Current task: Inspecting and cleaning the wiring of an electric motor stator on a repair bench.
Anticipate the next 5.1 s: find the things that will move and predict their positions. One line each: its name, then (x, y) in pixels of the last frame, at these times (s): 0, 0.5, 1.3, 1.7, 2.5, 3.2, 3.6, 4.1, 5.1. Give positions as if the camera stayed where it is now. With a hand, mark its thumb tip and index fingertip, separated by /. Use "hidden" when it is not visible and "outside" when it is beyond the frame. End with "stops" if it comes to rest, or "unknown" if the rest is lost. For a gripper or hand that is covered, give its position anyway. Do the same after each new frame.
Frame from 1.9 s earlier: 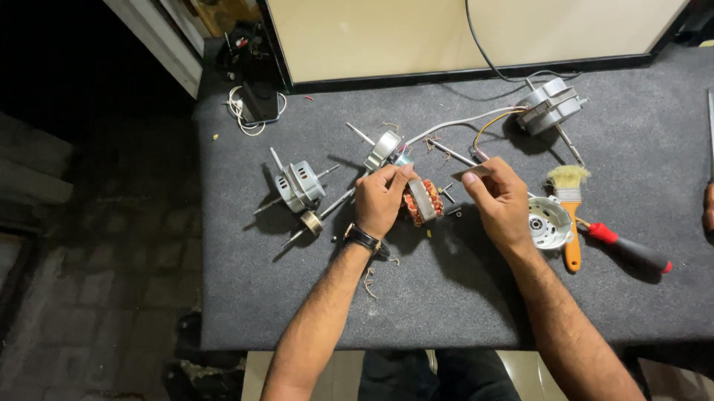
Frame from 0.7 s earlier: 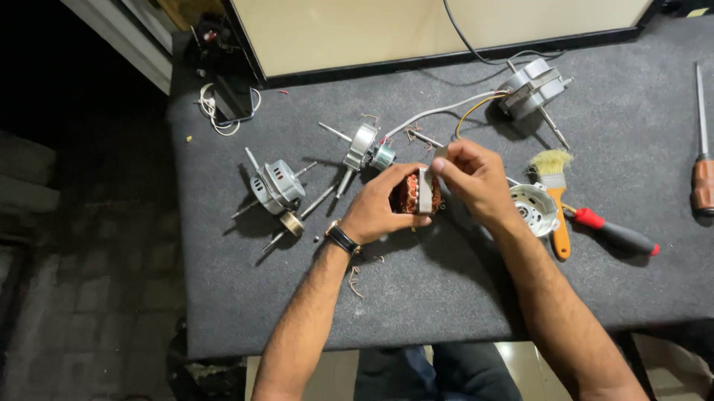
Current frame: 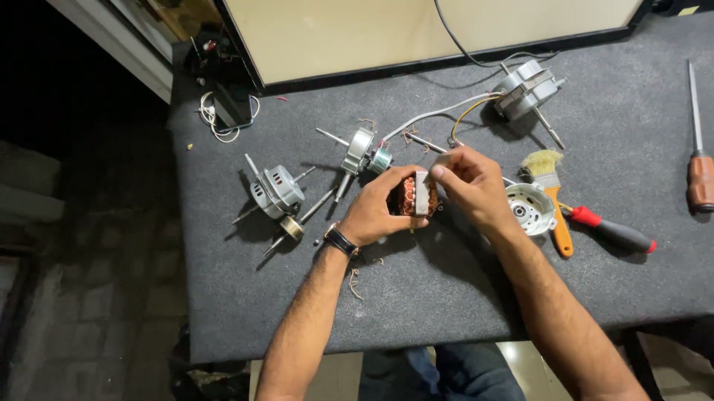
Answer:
small flat metal blade: (436, 167) (438, 158) (437, 172) (435, 166) (432, 164) (430, 177) stops
right hand: (429, 169)/(436, 169) (435, 160)/(440, 163) (430, 173)/(435, 174) (427, 167)/(433, 169) (424, 169)/(430, 169) (422, 180)/(428, 180) (423, 181)/(429, 181) (427, 184)/(437, 186) (420, 189)/(436, 198)

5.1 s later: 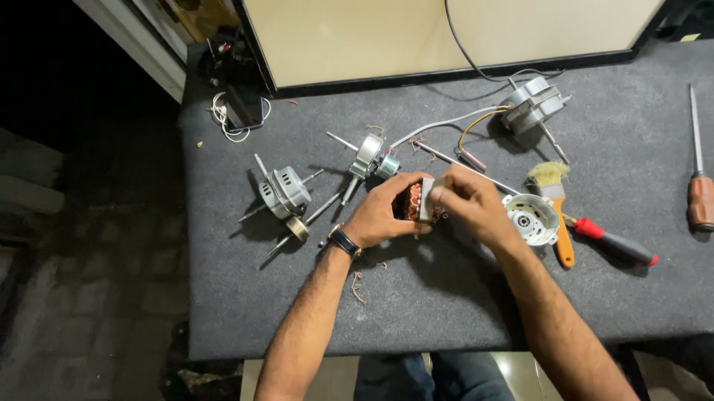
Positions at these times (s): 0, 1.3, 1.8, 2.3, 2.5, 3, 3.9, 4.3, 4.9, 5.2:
small flat metal blade: (436, 187) (442, 166) (444, 167) (445, 170) (447, 162) (442, 178) (444, 175) (447, 163) stops
right hand: (427, 194)/(443, 204) (436, 170)/(446, 180) (431, 178)/(443, 188) (433, 177)/(445, 188) (441, 167)/(453, 177) (432, 182)/(444, 191) (439, 181)/(456, 187) (441, 168)/(456, 177) stops

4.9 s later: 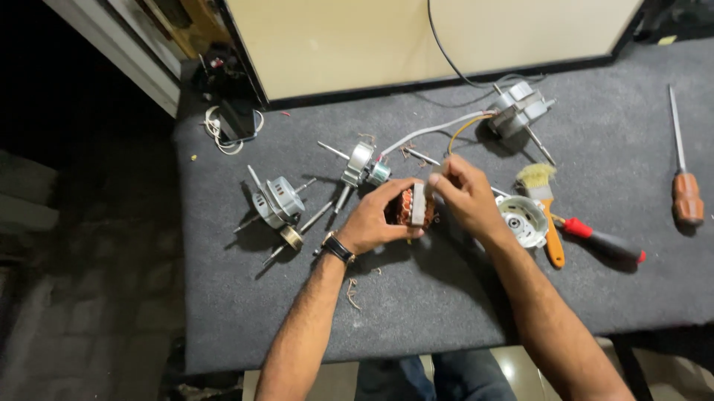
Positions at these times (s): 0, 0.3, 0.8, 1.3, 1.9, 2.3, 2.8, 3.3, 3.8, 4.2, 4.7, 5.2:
small flat metal blade: (435, 172) (433, 172) (433, 181) (433, 174) (432, 174) (430, 185) (430, 172) (431, 182) (430, 175) (430, 185) (432, 179) (429, 187)
right hand: (430, 177)/(443, 186) (431, 175)/(444, 184) (428, 188)/(444, 195) (430, 179)/(444, 187) (426, 180)/(439, 187) (425, 190)/(439, 198) (428, 177)/(439, 187) (425, 189)/(439, 198) (425, 185)/(440, 194) (425, 191)/(439, 201) (427, 186)/(440, 195) (425, 195)/(440, 202)

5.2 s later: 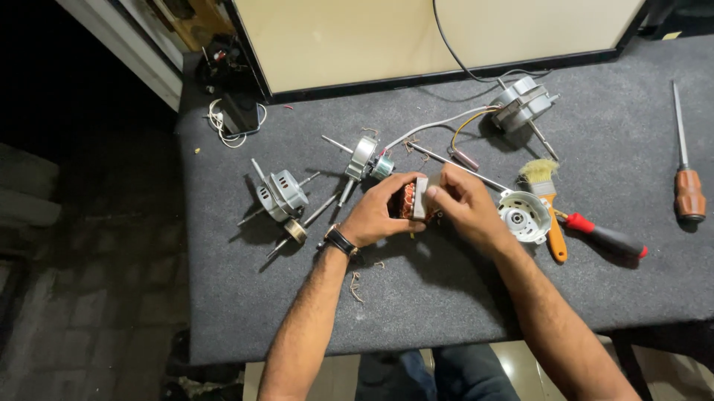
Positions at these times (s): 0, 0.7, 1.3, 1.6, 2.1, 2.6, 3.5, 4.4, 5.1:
small flat metal blade: (433, 182) (433, 179) (435, 177) (435, 179) (440, 164) (440, 171) (442, 172) (442, 163) (438, 175)
right hand: (428, 189)/(443, 196) (426, 186)/(438, 196) (429, 185)/(443, 195) (427, 187)/(443, 195) (433, 171)/(444, 181) (434, 178)/(447, 187) (433, 177)/(447, 187) (434, 169)/(445, 182) (432, 183)/(445, 192)

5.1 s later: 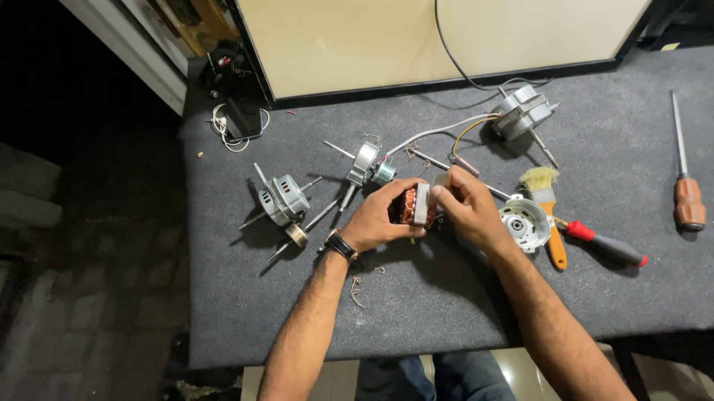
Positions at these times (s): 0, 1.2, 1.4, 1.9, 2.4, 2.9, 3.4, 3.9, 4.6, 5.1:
copper-wound motor stator: (418, 205) (417, 204) (419, 203) (417, 204) (414, 194) (386, 178) (388, 183) (408, 204) stops
small flat metal blade: (440, 182) (434, 182) (438, 176) (433, 198) (464, 222) (443, 258) stops
orange-handled paintbrush: (547, 214) (547, 214) (547, 214) (547, 214) (547, 214) (547, 214) (490, 184) (430, 174) (426, 197) (424, 195)
left hand: (426, 235)/(424, 181) (425, 235)/(424, 182) (427, 234)/(424, 181) (425, 236)/(424, 182) (422, 224)/(418, 176) (396, 200)/(388, 162) (396, 207)/(390, 165) (417, 233)/(415, 184) stops
right hand: (434, 189)/(446, 199) (429, 188)/(442, 199) (433, 183)/(444, 193) (424, 205)/(442, 215) (468, 223)/(465, 223) (491, 280)/(490, 275) (504, 219)/(512, 218) (468, 159)/(472, 156) (424, 212)/(427, 213) (413, 205)/(422, 199)

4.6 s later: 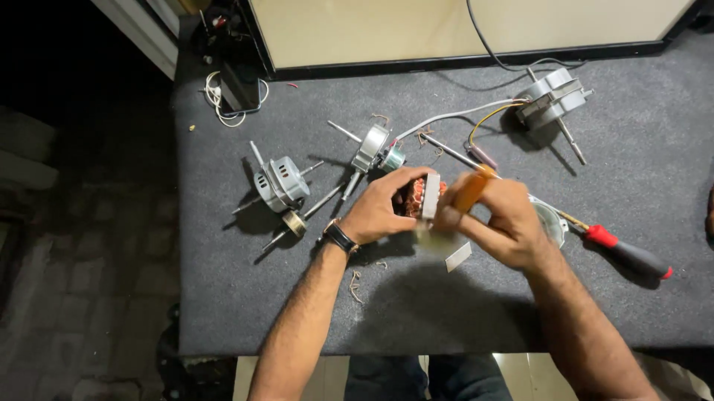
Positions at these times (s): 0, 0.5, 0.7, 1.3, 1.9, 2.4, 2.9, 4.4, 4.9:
copper-wound motor stator: (426, 197) (421, 198) (422, 198) (426, 202) (426, 202) (425, 204) (431, 206) (437, 183) (433, 183)
small flat metal blade: (459, 257) (459, 257) (459, 257) (459, 257) (455, 266) (445, 267) (467, 183) (448, 160) (440, 169)
orange-handled paintbrush: (460, 205) (451, 198) (457, 182) (459, 158) stops
left hand: (431, 227)/(435, 170) (432, 230)/(432, 172) (433, 231)/(435, 172) (430, 234)/(431, 177) (430, 238)/(432, 178) (430, 238)/(431, 179) (436, 241)/(437, 181) (451, 213)/(443, 155) (449, 213)/(441, 156)
right hand: (444, 212)/(448, 213) (432, 203)/(443, 198) (449, 178)/(452, 182) (492, 196)/(499, 199) (464, 267)/(466, 265) (460, 265)/(465, 268) (475, 174)/(469, 175) (442, 166)/(446, 166) (440, 177)/(441, 174)

